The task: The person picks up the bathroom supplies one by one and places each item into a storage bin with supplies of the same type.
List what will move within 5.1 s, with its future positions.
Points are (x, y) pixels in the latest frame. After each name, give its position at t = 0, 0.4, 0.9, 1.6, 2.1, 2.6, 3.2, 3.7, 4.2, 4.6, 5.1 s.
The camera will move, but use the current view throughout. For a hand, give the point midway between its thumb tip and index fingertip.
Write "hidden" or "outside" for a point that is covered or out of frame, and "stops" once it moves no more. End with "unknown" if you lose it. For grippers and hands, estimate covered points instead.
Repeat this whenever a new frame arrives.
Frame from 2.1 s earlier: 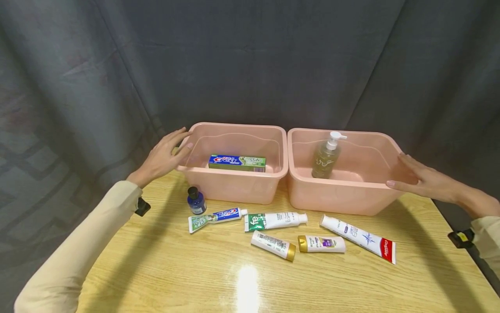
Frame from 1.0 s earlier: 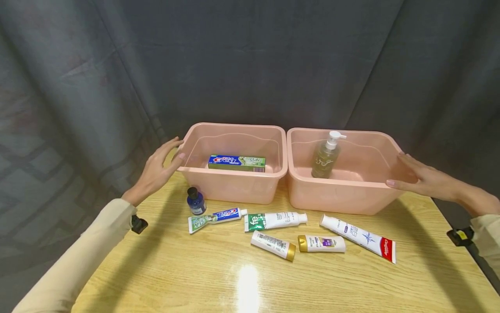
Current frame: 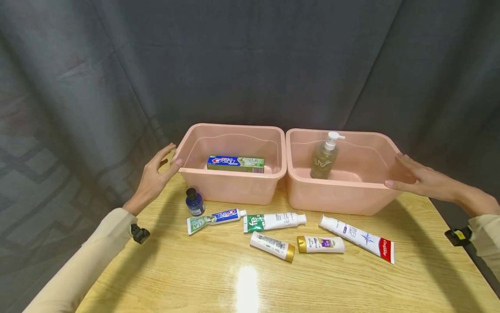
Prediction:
left hand: (178, 154) (176, 157) (174, 162) (172, 169) (174, 176) (184, 186) (192, 192) (195, 197) stops

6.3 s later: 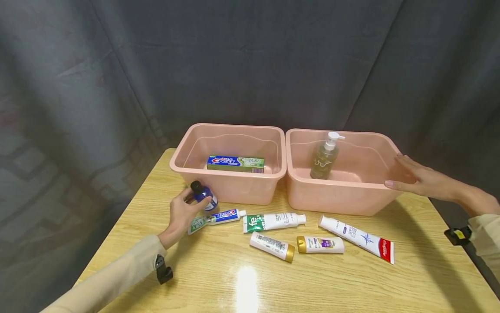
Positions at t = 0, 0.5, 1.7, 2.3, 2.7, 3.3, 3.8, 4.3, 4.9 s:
small blue bottle with black cap: (205, 197) (209, 196) (224, 198) (239, 198) (246, 196) (252, 193) (260, 190) (266, 185) (270, 178)
left hand: (206, 193) (213, 193) (227, 197) (242, 197) (250, 195) (256, 191) (264, 186) (269, 182) (273, 173)

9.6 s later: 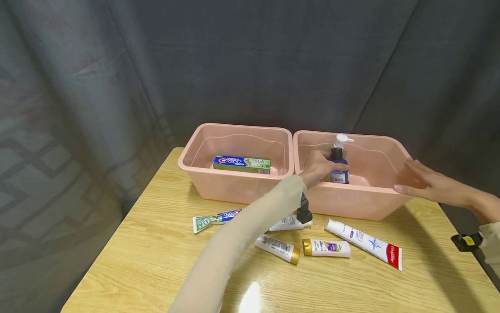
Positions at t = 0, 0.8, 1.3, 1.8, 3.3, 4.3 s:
small blue bottle with black cap: (338, 169) hidden hidden hidden (317, 179) (317, 179)

